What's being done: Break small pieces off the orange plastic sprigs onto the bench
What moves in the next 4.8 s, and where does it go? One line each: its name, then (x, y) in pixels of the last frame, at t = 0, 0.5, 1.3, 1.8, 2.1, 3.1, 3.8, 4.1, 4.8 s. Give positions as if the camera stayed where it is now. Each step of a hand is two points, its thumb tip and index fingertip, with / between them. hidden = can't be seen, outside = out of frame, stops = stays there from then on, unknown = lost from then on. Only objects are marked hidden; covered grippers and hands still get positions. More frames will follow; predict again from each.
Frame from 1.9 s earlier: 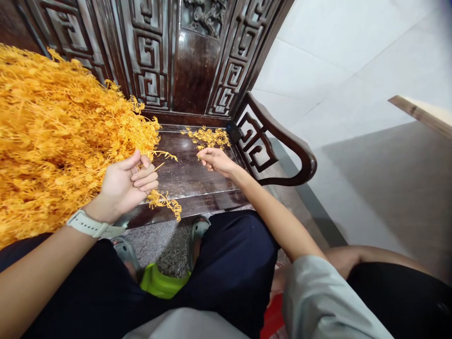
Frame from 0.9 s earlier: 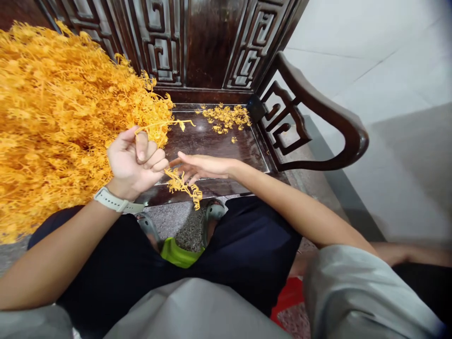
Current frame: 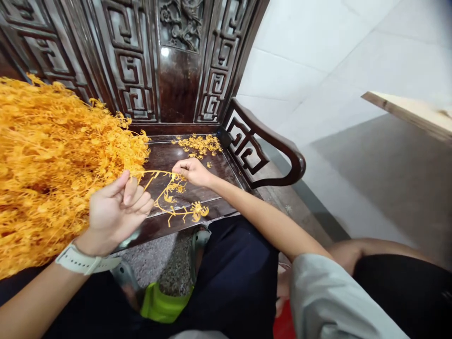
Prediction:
orange plastic sprig: (168, 193) (170, 236) (158, 209) (160, 206) (164, 205) (162, 206) (158, 202) (157, 192) (169, 192)
small orange plastic floret: hidden hidden (205, 199) (205, 199) (205, 199) (198, 175) hidden hidden hidden
left hand: (133, 176)/(123, 202) (134, 196)/(118, 234) (131, 187)/(120, 207) (136, 186)/(132, 205) (140, 186)/(138, 206) (144, 181)/(140, 207) (123, 162)/(131, 160) (135, 163)/(139, 163) (175, 193)/(168, 206)
right hand: (170, 170)/(177, 175) (207, 147)/(211, 153) (205, 154)/(206, 151) (206, 195)/(201, 191) (208, 152)/(206, 155) (199, 175)/(199, 173) (166, 213)/(163, 205) (175, 182)/(182, 181) (188, 150)/(193, 157)

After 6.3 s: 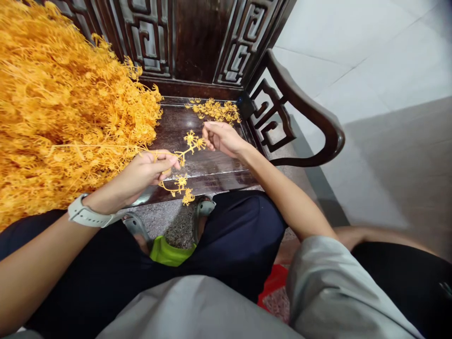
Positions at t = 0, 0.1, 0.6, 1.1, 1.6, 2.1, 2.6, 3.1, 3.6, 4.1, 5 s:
orange plastic sprig: (180, 162) (180, 162) (179, 173) (179, 165) (180, 164) (182, 162) (167, 149) (167, 147) (163, 148) (164, 148) (169, 145)
left hand: (180, 162)/(177, 171) (181, 161)/(178, 170) (183, 166)/(178, 176) (179, 159)/(175, 171) (184, 159)/(178, 172) (184, 155)/(174, 169) (168, 159)/(161, 170) (165, 143)/(164, 154) (157, 129)/(156, 137) (156, 129)/(153, 138) (172, 155)/(160, 171)
right hand: (202, 119)/(206, 137) (200, 125)/(200, 145) (215, 128)/(219, 132) (221, 102)/(209, 117) (195, 143)/(201, 147) (185, 132)/(192, 138) (206, 153)/(208, 152) (210, 114)/(203, 122) (190, 138)/(179, 147) (181, 156)/(178, 151) (212, 140)/(215, 138)

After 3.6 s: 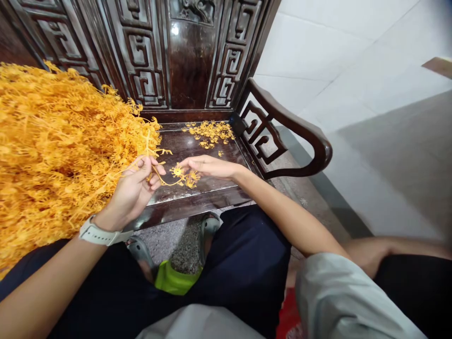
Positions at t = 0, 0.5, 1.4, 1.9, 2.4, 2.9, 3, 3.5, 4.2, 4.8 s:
orange plastic sprig: (162, 174) (163, 174) (167, 172) (165, 166) (169, 165) (165, 168) (167, 170) (167, 170) (167, 173) (174, 172)
left hand: (156, 159)/(155, 166) (156, 158)/(153, 166) (170, 180)/(160, 195) (169, 173)/(167, 185) (178, 172)/(175, 179) (173, 172)/(167, 186) (174, 173)/(168, 187) (172, 173)/(169, 186) (174, 179)/(163, 192) (179, 180)/(169, 190)
right hand: (185, 164)/(177, 171) (177, 180)/(175, 175) (209, 161)/(211, 159) (206, 142)/(203, 146) (186, 162)/(189, 169) (186, 166)/(196, 175) (189, 165)/(200, 173) (204, 162)/(214, 166) (184, 172)/(185, 179) (190, 181)/(191, 182)

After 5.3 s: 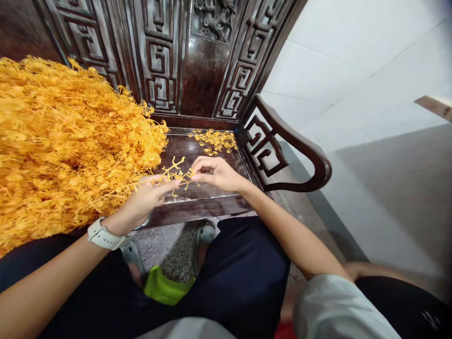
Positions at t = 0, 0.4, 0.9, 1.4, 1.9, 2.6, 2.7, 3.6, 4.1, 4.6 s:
orange plastic sprig: (177, 175) (181, 171) (164, 176) (166, 178) (174, 177) (179, 165) (178, 177) (172, 179) (177, 183) (175, 178)
left hand: (184, 181)/(169, 191) (189, 179)/(177, 185) (168, 182)/(155, 195) (173, 182)/(152, 197) (181, 187)/(165, 196) (179, 178)/(174, 190) (179, 190)/(170, 202) (173, 181)/(171, 189) (179, 184)/(175, 194) (174, 179)/(173, 180)
right hand: (192, 179)/(195, 177) (192, 160)/(200, 160) (212, 197)/(211, 193) (193, 160)/(190, 166) (184, 183)/(189, 183) (194, 144)/(203, 149) (217, 129)/(224, 136) (207, 164)/(206, 162) (189, 178)/(181, 173) (191, 179)/(197, 181)

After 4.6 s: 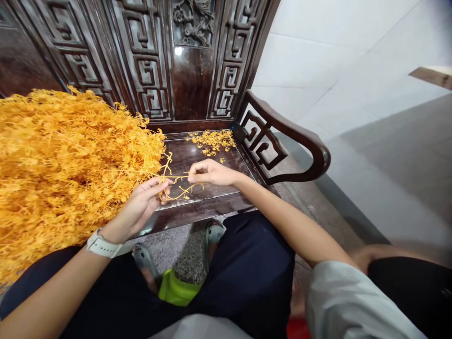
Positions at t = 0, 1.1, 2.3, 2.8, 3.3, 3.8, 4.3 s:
orange plastic sprig: (173, 183) (183, 177) (193, 170) (318, 74) hidden hidden hidden
left hand: (171, 184)/(172, 185) (174, 187)/(169, 180) (174, 188)/(171, 183) (178, 196)/(174, 183) (183, 210)/(182, 198) (156, 186)/(157, 183) (144, 159)/(141, 161)
right hand: (187, 182)/(194, 183) (202, 159)/(207, 160) (216, 144)/(217, 146) (358, 86)/(321, 99) (279, 195)/(279, 199) (247, 212)/(260, 216) (171, 171)/(177, 171)

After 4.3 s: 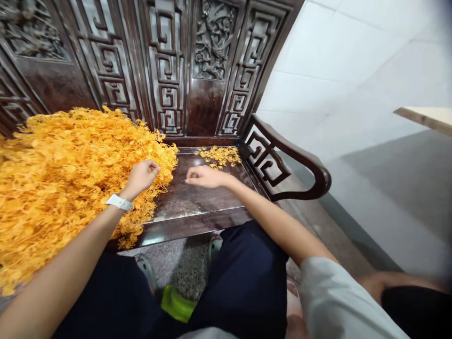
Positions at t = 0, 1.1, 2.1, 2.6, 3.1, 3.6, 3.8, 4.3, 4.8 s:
orange plastic sprig: hidden (177, 161) (164, 154) (191, 149) (203, 151) (215, 153) (201, 151) (187, 152) (183, 170)
left hand: (161, 169)/(158, 171) (153, 172)/(151, 172) (150, 162)/(141, 168) (125, 154)/(118, 160) unknown
right hand: (186, 182)/(190, 182) (188, 168)/(185, 166) (165, 157)/(168, 145) (195, 142)/(197, 142) unknown

